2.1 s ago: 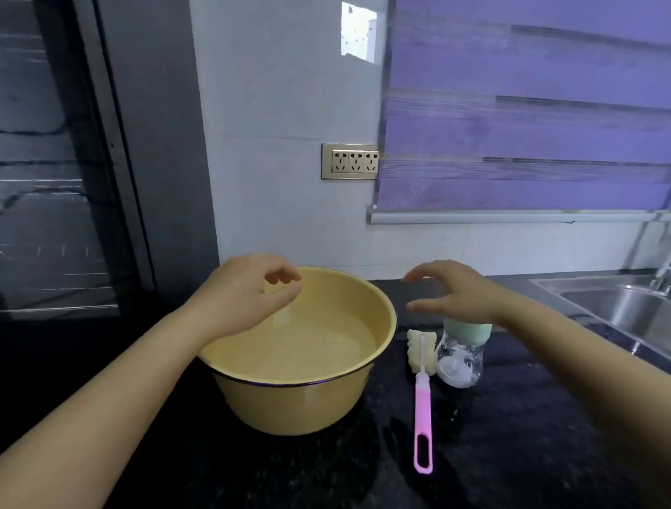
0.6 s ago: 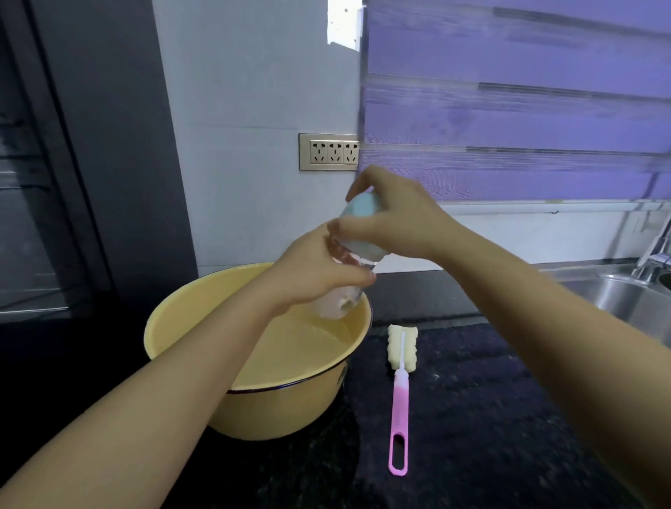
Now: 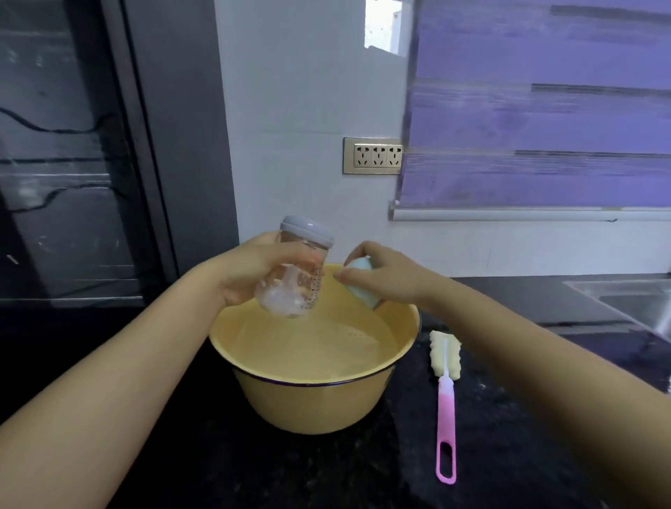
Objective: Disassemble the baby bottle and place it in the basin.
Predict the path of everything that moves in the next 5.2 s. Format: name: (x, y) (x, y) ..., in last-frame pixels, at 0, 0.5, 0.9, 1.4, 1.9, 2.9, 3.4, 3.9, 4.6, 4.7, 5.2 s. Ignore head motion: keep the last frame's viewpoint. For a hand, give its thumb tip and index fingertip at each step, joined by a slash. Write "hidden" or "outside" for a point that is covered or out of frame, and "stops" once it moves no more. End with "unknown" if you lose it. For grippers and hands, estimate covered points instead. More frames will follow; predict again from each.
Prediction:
clear baby bottle body: (292, 275) (290, 283) (290, 302) (279, 300) (289, 292) (261, 263) (284, 240) (295, 266) (278, 258) (277, 260) (256, 261)
mint green bottle cap: (363, 281) (350, 348) stops
pale lilac screw ring: (307, 231) (311, 248) (303, 270) (307, 281) (322, 259) (323, 293) (295, 310) stops
translucent silicone nipple: (281, 294) (278, 296) (280, 315) (266, 313) (278, 304) (237, 267) (295, 276) (310, 274) (327, 226) (314, 227) (314, 290)
left hand: (322, 263)/(325, 259) (333, 279)/(332, 276) (330, 300)/(323, 302) (317, 303)/(303, 300) (330, 296)/(315, 296) (271, 288)/(276, 262) (279, 234)/(296, 249) (284, 275)/(304, 252) (306, 259)/(298, 233) (306, 258)/(295, 233) (275, 239)/(269, 237)
right hand: (333, 269)/(346, 266) (317, 209)/(309, 248) (304, 242)/(308, 265) (299, 261)/(306, 292) (313, 269)/(306, 256) (319, 299)/(312, 269) (317, 296)/(311, 292) (309, 281)/(310, 295) (337, 236)/(338, 244) (328, 237)/(332, 241) (337, 289)/(336, 279)

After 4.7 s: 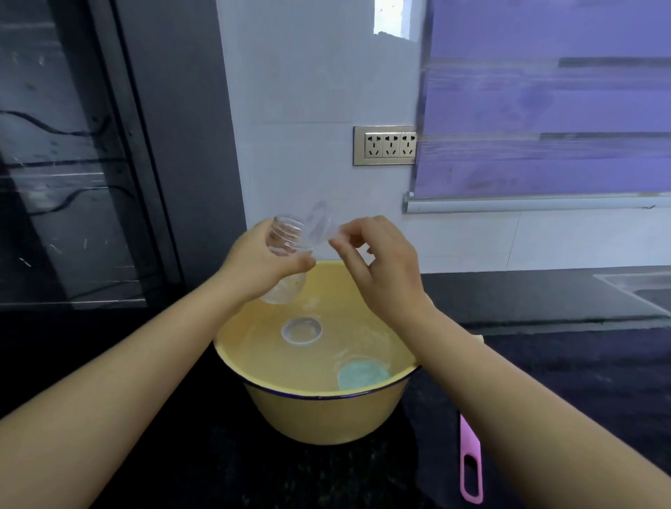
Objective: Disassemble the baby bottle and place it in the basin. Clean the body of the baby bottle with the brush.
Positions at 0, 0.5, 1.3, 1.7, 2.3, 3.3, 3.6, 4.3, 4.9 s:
clear baby bottle body: (284, 259) (263, 261) (270, 267) (296, 263) (309, 264) (303, 330) (306, 334) (297, 307) (314, 288)
translucent silicone nipple: (320, 225) (321, 293) (381, 344) stops
pink-handled sponge brush: (469, 430) (469, 430) (469, 430) (469, 430) (495, 375) (379, 317) (376, 323) (416, 250) (415, 277)
left hand: (315, 257)/(303, 230) (282, 237)/(275, 235) (260, 237)/(313, 231) (285, 238)/(329, 235) (320, 244)/(327, 239) (303, 360)/(296, 340) (304, 360)/(305, 333) (329, 311)/(328, 297) (273, 279)/(296, 280)
right hand: (338, 234)/(343, 238) (349, 289)/(348, 278) (408, 268)/(402, 268) (452, 329)/(467, 313) (441, 300)/(458, 292) (372, 317)/(370, 313) (359, 320)/(372, 314) (395, 236)/(395, 229) (397, 267)/(406, 264)

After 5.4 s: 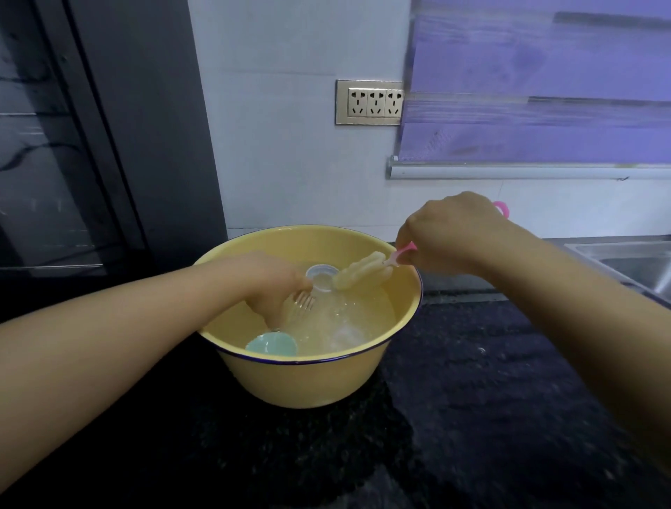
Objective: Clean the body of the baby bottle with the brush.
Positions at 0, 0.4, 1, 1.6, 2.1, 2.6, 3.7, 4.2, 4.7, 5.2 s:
clear baby bottle body: (295, 299) (298, 305) (297, 277) (300, 277) (300, 284) (301, 285) (298, 264) (295, 274) (297, 301) (291, 286)
pink-handled sponge brush: (410, 248) (408, 254) (411, 254) (418, 248) (408, 255) (348, 268) (338, 270) (344, 260) (336, 292) (335, 270)
left hand: (279, 329)/(302, 294) (300, 335)/(319, 302) (281, 300)/(299, 265) (281, 289)/(304, 257) (297, 311)/(296, 285) (310, 314)/(326, 289) (304, 285)/(321, 242) (307, 306)/(314, 275) (296, 329)/(297, 302) (289, 319)/(305, 293)
right hand: (384, 244)/(393, 239) (381, 250)/(390, 246) (386, 251)/(393, 246) (392, 243)/(398, 241) (371, 268)/(370, 260) (341, 259)/(302, 256) (318, 275)/(300, 287) (341, 248)/(293, 243) (330, 294)/(301, 295) (330, 264)/(287, 270)

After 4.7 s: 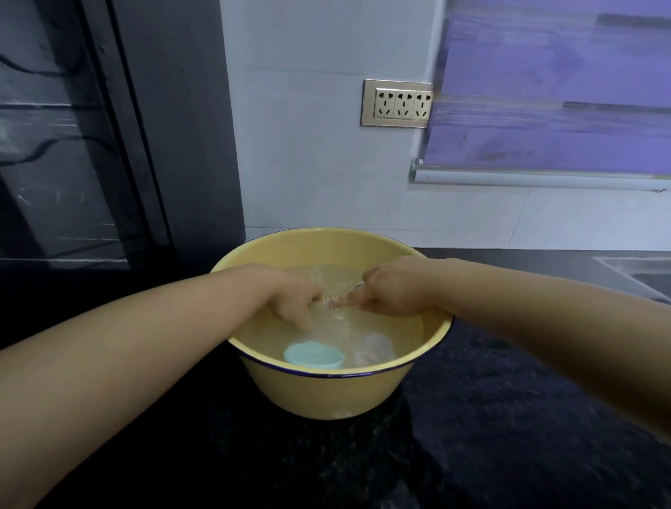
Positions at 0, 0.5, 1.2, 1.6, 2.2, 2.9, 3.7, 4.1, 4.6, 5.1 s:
clear baby bottle body: (318, 305) (313, 290) (312, 284) (318, 279) (317, 282) (319, 265) (307, 295) (312, 295) (310, 277) (317, 266)
pink-handled sponge brush: (362, 299) (362, 277) (374, 262) (379, 279) (368, 263) (411, 250) (404, 284) (400, 291) (416, 261) (403, 257)
left hand: (316, 334)/(317, 306) (310, 324)/(326, 297) (335, 313)/(339, 273) (329, 315)/(342, 274) (326, 314)/(333, 278) (322, 291)/(342, 243) (295, 317)/(299, 290) (299, 317)/(306, 281) (323, 302)/(309, 278) (332, 287)/(328, 254)
right hand: (354, 301)/(323, 300) (355, 269)/(310, 274) (359, 271)/(323, 253) (370, 299)/(336, 295) (371, 251)/(315, 252) (377, 253)/(358, 246) (367, 315)/(394, 301) (377, 325)/(356, 307) (371, 243)/(328, 214) (348, 245)/(315, 224)

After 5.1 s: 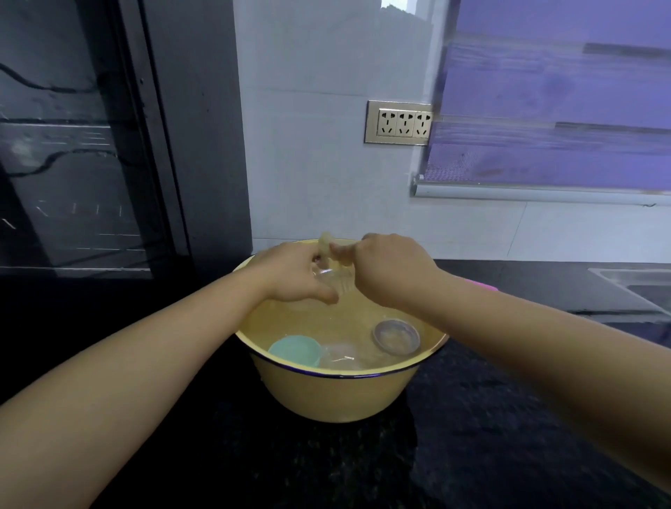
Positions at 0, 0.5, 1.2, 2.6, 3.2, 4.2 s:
clear baby bottle body: (325, 276) (318, 280) (355, 266) (310, 264) (326, 261) (328, 234)
pink-handled sponge brush: (407, 268) (396, 270) (427, 235) (434, 271) (392, 237) (412, 289)
left hand: (340, 296)/(336, 264) (346, 282)/(328, 266) (316, 267)/(351, 244) (338, 240)/(314, 262) (321, 209)/(344, 249) (318, 191)/(339, 234)
right hand: (355, 256)/(324, 236) (368, 257)/(325, 223) (378, 253)/(381, 262) (380, 270)/(348, 253) (357, 221)/(324, 191) (367, 280)/(362, 251)

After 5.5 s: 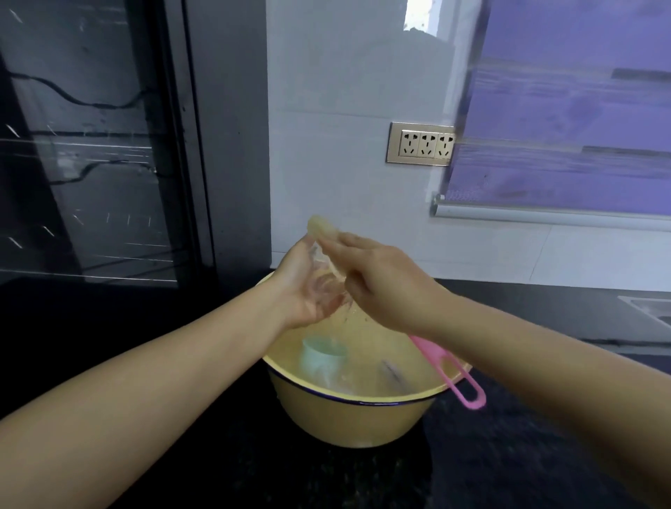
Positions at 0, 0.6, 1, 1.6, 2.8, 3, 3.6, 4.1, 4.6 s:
clear baby bottle body: (325, 271) (327, 256) (336, 250) (324, 261) (332, 237) (339, 234) (339, 248) (330, 247) (343, 228)
pink-handled sponge brush: (404, 320) (416, 315) (410, 286) (418, 316) (414, 323) (414, 337) (419, 314) (387, 332) (390, 277)
left hand: (333, 232)/(349, 259) (321, 213)/(349, 245) (320, 213)/(360, 243) (322, 224)/(348, 247) (331, 215)/(339, 219) (328, 213)/(348, 219) (332, 219)/(355, 236) (329, 241)/(321, 241) (336, 195)/(361, 206)
right hand: (353, 270)/(310, 229) (370, 267)/(325, 226) (375, 244)/(343, 193) (376, 286)/(317, 236) (368, 298)/(339, 265) (353, 307)/(322, 280) (368, 250)/(357, 226) (357, 303)/(295, 265) (389, 267)/(341, 230)

